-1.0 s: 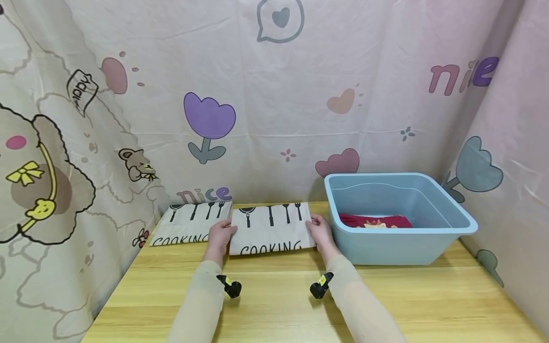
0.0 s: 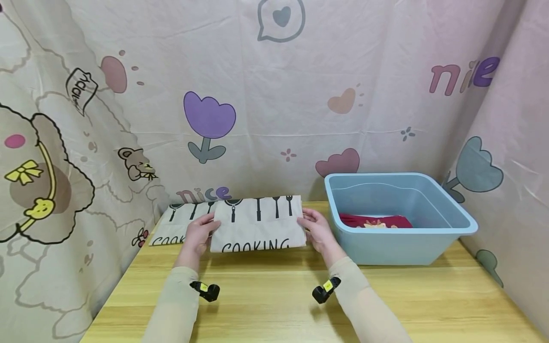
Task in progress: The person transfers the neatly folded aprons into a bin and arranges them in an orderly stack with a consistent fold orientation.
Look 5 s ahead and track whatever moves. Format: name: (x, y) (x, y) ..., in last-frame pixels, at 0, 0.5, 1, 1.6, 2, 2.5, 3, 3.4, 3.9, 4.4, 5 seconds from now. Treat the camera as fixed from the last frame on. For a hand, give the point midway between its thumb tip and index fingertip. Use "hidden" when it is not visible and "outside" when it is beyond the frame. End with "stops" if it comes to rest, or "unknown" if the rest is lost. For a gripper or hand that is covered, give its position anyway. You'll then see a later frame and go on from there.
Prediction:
folded white cooking-print apron: (258, 224) (254, 220) (249, 217) (246, 209) (251, 204) (270, 199) (295, 194) (316, 189) (345, 184) (369, 182) (387, 186)
left hand: (212, 219) (206, 212) (197, 210) (189, 201) (191, 197) (211, 188) (233, 185) (254, 180) (282, 174) (307, 173) (328, 177)
right hand: (293, 215) (291, 212) (289, 208) (290, 200) (297, 194) (318, 189) (342, 185) (363, 180) (393, 173) (415, 173) (430, 176)

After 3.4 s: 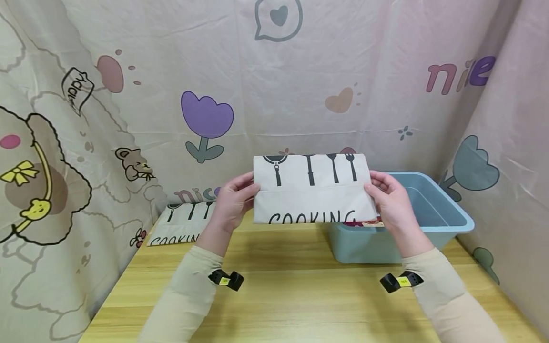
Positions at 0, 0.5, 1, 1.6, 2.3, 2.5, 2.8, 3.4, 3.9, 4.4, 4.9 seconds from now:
folded white cooking-print apron: (313, 189) (342, 184) (363, 183) (383, 187) (393, 191) (394, 192) (393, 193) (379, 217) stops
left hand: (252, 179) (280, 174) (305, 173) (326, 176) (339, 180) (340, 180) (340, 182) (332, 181) (329, 182) (325, 192) (320, 197)
right hand: (361, 179) (391, 172) (412, 171) (427, 175) (440, 180) (440, 181) (438, 182) (435, 184) (416, 180) (396, 185) (377, 189)

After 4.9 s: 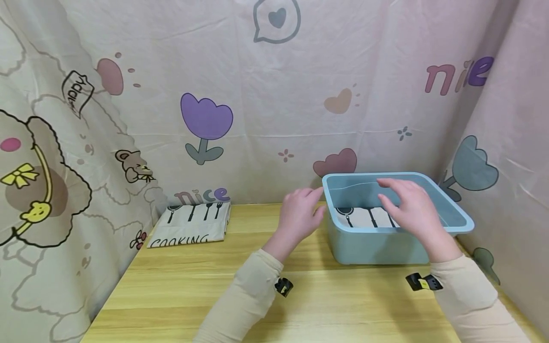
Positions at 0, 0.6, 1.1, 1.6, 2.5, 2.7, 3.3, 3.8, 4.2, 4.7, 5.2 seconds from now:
folded white cooking-print apron: (190, 224) (190, 224) (190, 224) (190, 224) (190, 224) (190, 224) (189, 224) (191, 225) (197, 230) (209, 235) (228, 239)
left hand: (319, 198) (303, 205) (281, 210) (254, 219) (213, 224) (208, 228) (208, 236) (209, 240) (216, 244) (231, 251) (251, 257)
right hand: (376, 190) (349, 198) (327, 208) (306, 220) (287, 229) (287, 229) (283, 228) (278, 228) (273, 228) (278, 227) (284, 227)

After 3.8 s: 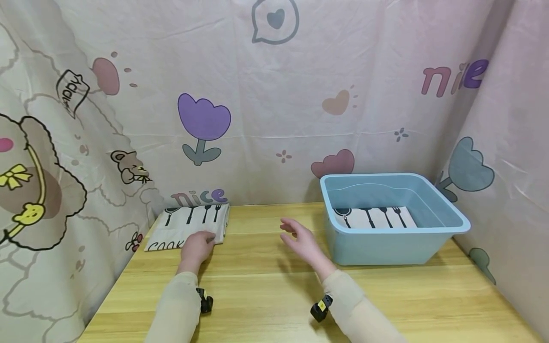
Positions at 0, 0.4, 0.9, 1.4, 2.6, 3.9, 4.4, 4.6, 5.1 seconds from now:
folded white cooking-print apron: (188, 227) (194, 231) (206, 236) (225, 241) (248, 248) stops
left hand: (207, 241) (213, 246) (229, 252) (249, 258) (269, 264) (200, 240) (196, 241) (197, 241) (203, 242)
right hand: (276, 229) (271, 229) (276, 228) (282, 228) (293, 233) (285, 236) stops

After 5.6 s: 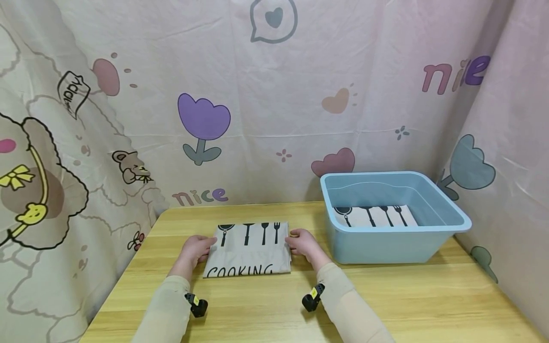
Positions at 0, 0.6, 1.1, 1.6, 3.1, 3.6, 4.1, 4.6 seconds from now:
folded white cooking-print apron: (249, 250) (250, 249) (250, 250) (249, 249) (245, 230) (247, 222) (264, 208) (294, 196)
left hand: (204, 243) (206, 243) (207, 243) (206, 243) (192, 223) (191, 215) (204, 198) (230, 186)
right hand: (283, 239) (283, 239) (282, 239) (282, 238) (285, 215) (290, 205) (311, 193) (339, 183)

